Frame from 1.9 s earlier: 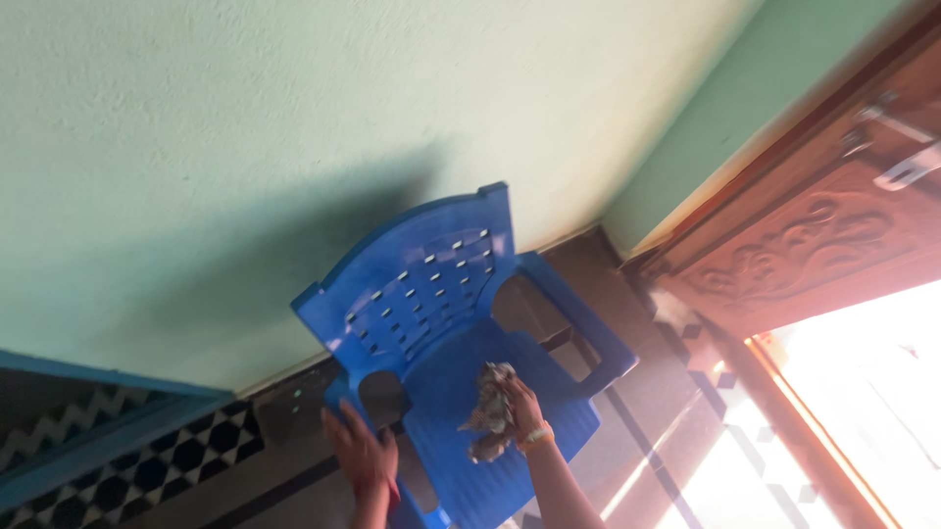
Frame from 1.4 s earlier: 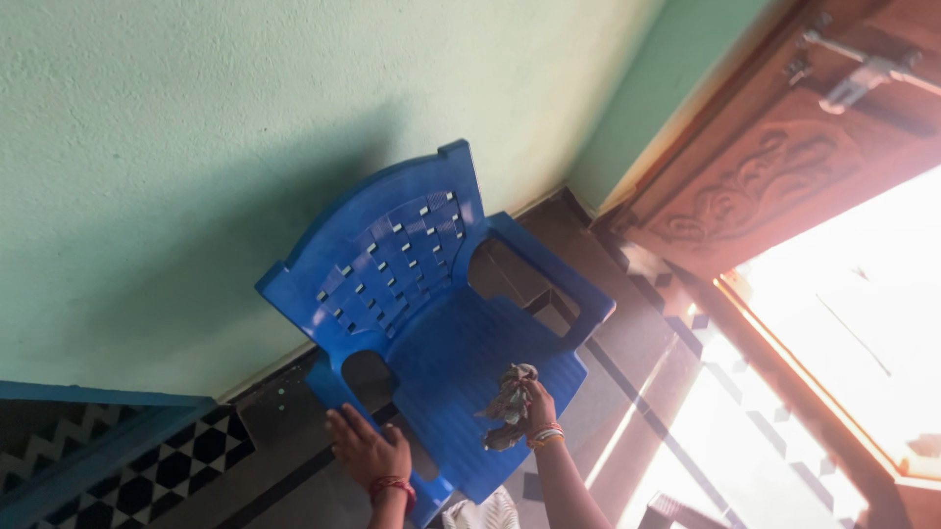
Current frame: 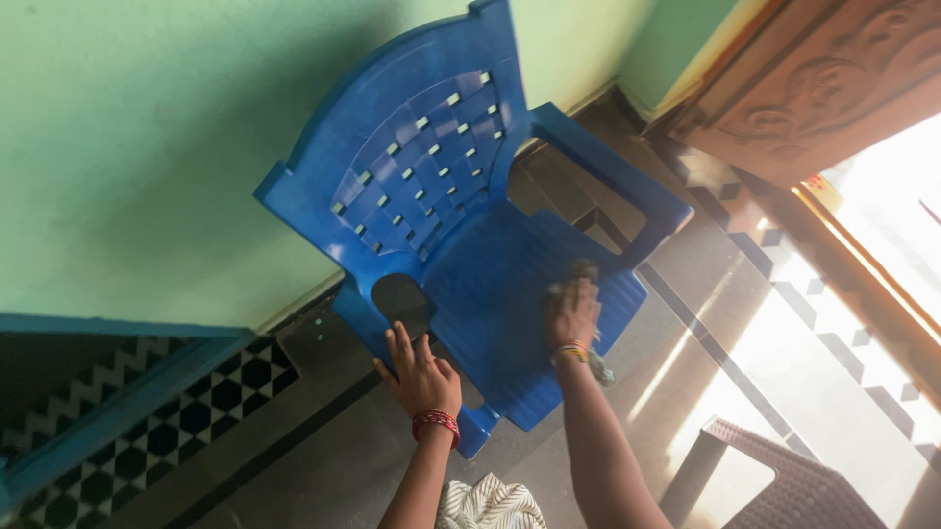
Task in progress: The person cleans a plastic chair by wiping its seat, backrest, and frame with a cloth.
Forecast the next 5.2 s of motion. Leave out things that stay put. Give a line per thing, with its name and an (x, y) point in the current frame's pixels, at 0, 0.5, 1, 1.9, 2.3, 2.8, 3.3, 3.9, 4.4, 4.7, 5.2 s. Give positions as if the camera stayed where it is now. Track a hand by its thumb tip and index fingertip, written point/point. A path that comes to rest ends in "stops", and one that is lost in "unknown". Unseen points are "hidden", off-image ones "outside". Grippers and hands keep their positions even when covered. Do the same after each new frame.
grey patterned cloth: (578, 287) (528, 263) (467, 255) (636, 292) (612, 337) (521, 416) (498, 426) (452, 385) (456, 385) (449, 371) (447, 355)
left hand: (434, 359)/(424, 337) (437, 355)/(427, 332) (438, 353)/(429, 326) (438, 352)/(426, 330) (437, 351)/(422, 329) (437, 348)/(421, 326) (433, 338)/(416, 322) (418, 337)/(414, 320) (446, 331)/(411, 309) (439, 333)/(404, 304) (441, 340)/(407, 310)
right hand: (548, 302)/(564, 279) (517, 285)/(518, 263) (444, 273)/(451, 247) (614, 311)/(634, 287) (625, 313)/(623, 309) (541, 394)/(545, 399) (516, 406)/(501, 404) (456, 405)/(467, 382) (454, 399)/(460, 399) (444, 408)/(451, 388) (437, 419)/(423, 384)

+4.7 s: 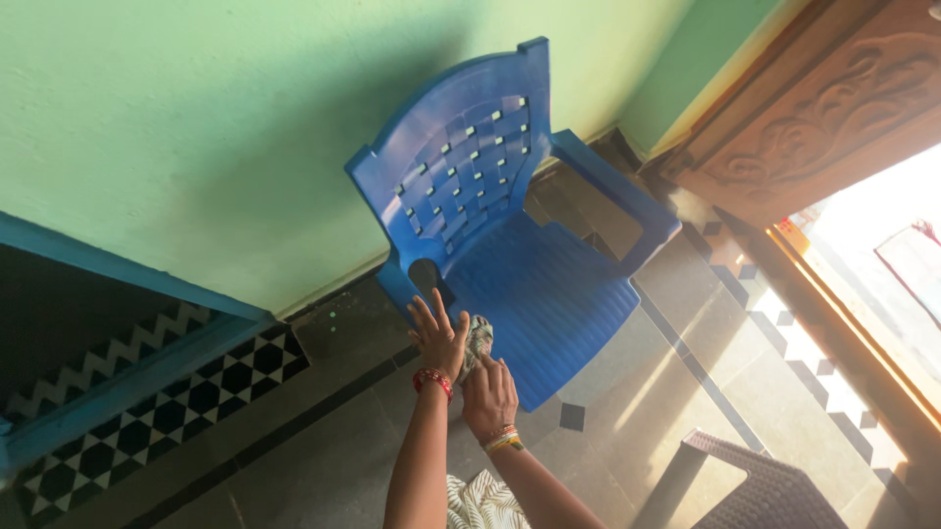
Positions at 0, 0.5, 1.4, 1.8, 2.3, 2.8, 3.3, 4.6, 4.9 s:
grey patterned cloth: (478, 342) (477, 328) (422, 278) (449, 338) (455, 351) (473, 340) (637, 245) (576, 144) (618, 168)
left hand: (467, 313)/(433, 288) (469, 318)/(437, 293) (425, 279)/(390, 261) (430, 316)/(390, 262) (423, 328)/(386, 268) (424, 319)/(387, 294) (424, 309)/(389, 285) (434, 310)/(402, 286) (433, 308)/(399, 283)
right hand: (472, 374)/(479, 357) (466, 384)/(456, 351) (405, 324)/(403, 291) (443, 382)/(443, 343) (442, 364)/(472, 342) (458, 357)/(479, 347) (617, 264)/(631, 249) (569, 178)/(577, 133) (601, 198)/(618, 164)

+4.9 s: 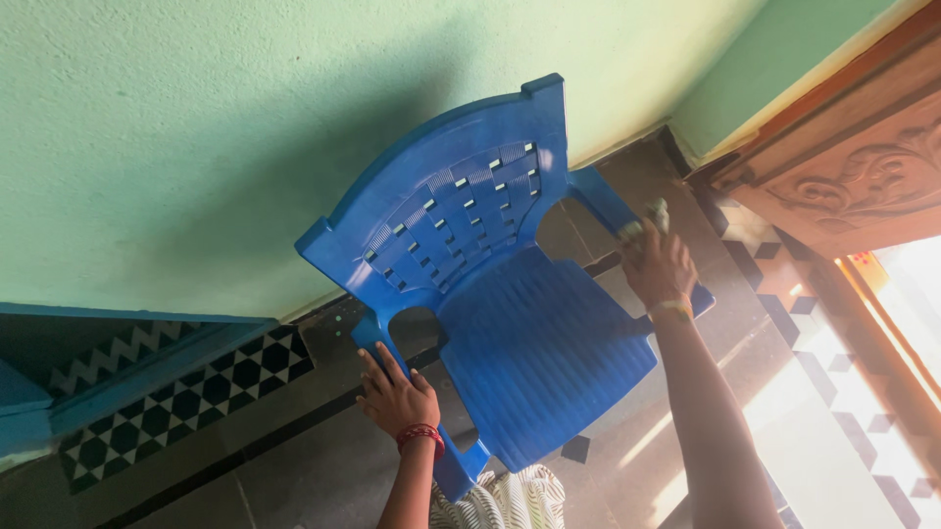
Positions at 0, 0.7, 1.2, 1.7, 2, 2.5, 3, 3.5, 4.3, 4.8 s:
grey patterned cloth: (645, 226) (634, 331) (596, 324) (507, 300) (546, 264) (473, 371) (597, 377) (542, 418) (543, 414) (614, 347)
left hand: (411, 372)/(377, 345) (409, 370)/(374, 342) (413, 372)/(376, 344) (418, 374)/(382, 344) (417, 372)/(381, 344) (418, 374)/(382, 344) (408, 369)/(371, 342) (406, 372)/(374, 351) (451, 412)/(412, 379) (451, 414)/(418, 376)
right hand: (620, 259)/(646, 222) (632, 326)/(665, 322) (558, 343)/(586, 317) (505, 334)/(501, 303) (520, 277)/(546, 254) (463, 398)/(451, 370) (581, 407)/(593, 376) (517, 460)/(533, 419) (529, 449)/(540, 416) (586, 362)/(614, 340)

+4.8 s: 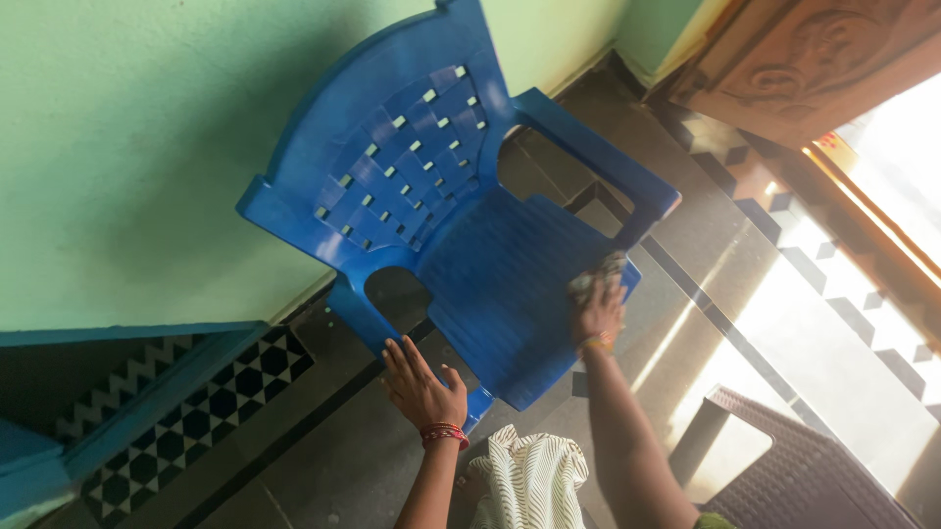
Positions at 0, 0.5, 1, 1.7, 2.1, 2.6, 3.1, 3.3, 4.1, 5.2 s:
grey patterned cloth: (600, 278) (617, 302) (532, 390) (502, 402) (502, 365) (492, 334) (580, 247) (511, 265) (606, 266) (532, 399)
right hand: (575, 298)/(599, 271) (610, 288)/(633, 297) (551, 364)/(554, 370) (513, 377)/(493, 376) (512, 356)/(507, 352) (490, 366)/(481, 334) (563, 263)/(571, 234) (513, 289)/(511, 255) (595, 285)/(602, 259) (532, 385)/(533, 391)

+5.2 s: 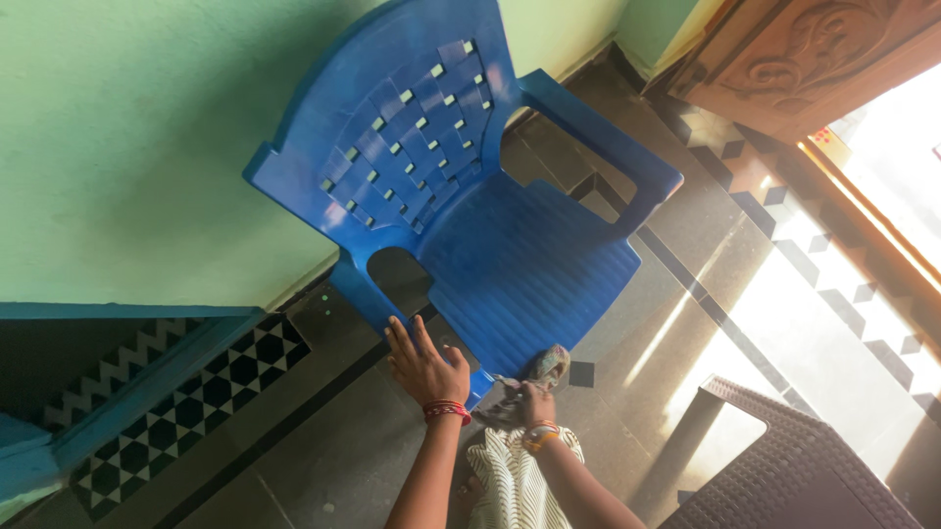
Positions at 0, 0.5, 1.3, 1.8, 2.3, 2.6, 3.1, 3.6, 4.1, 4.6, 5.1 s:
grey patterned cloth: (529, 385) (528, 319) (502, 271) (518, 337) (533, 299) (420, 251) (290, 153) (435, 25) (382, 90) (315, 168) (531, 280)
left hand: (446, 347)/(414, 314) (443, 349)/(413, 317) (438, 348)/(408, 315) (436, 348)/(407, 316) (437, 349)/(409, 321) (444, 345)/(409, 316) (308, 192)/(235, 155) (323, 201)/(270, 170) (319, 204)/(260, 175) (319, 212)/(259, 178) (417, 311)/(361, 285)
right hand: (529, 370)/(530, 378) (513, 343)/(530, 311) (497, 276)/(501, 247) (512, 346)/(503, 328) (544, 315)/(555, 278) (440, 248)/(428, 209) (315, 153)/(275, 130) (449, 18)/(427, 0) (370, 91)/(357, 55) (321, 192)/(283, 154) (530, 308)/(538, 256)

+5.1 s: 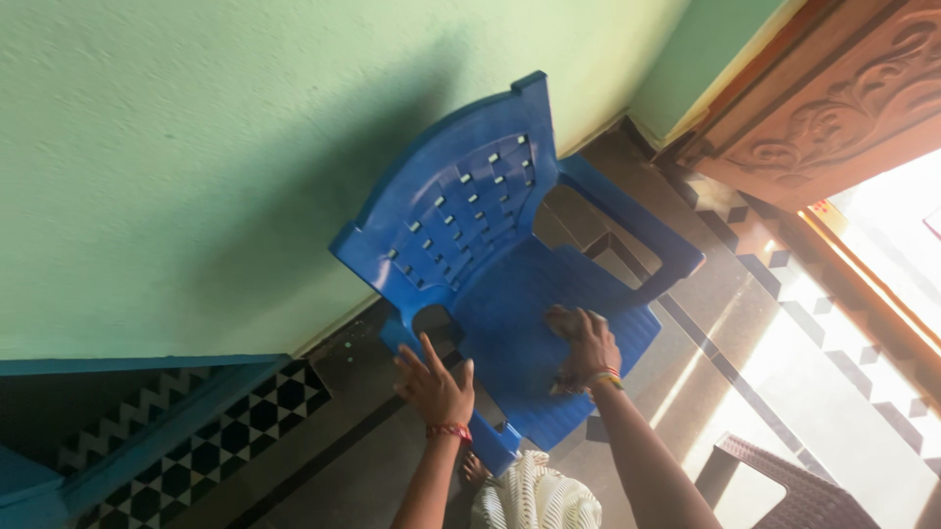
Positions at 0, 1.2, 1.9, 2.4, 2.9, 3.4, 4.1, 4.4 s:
grey patterned cloth: (568, 329) (618, 267) (556, 254) (487, 284) (563, 310) (632, 318) (528, 437) (533, 432)
left hand: (468, 359)/(418, 334) (484, 357)/(440, 329) stops
right hand: (567, 355)/(574, 307) (598, 287)/(619, 258) (559, 269)/(557, 240) (488, 303)/(487, 283) (583, 334)/(566, 313) (610, 346)/(637, 329) (536, 461)/(556, 434) (522, 457)/(527, 440)

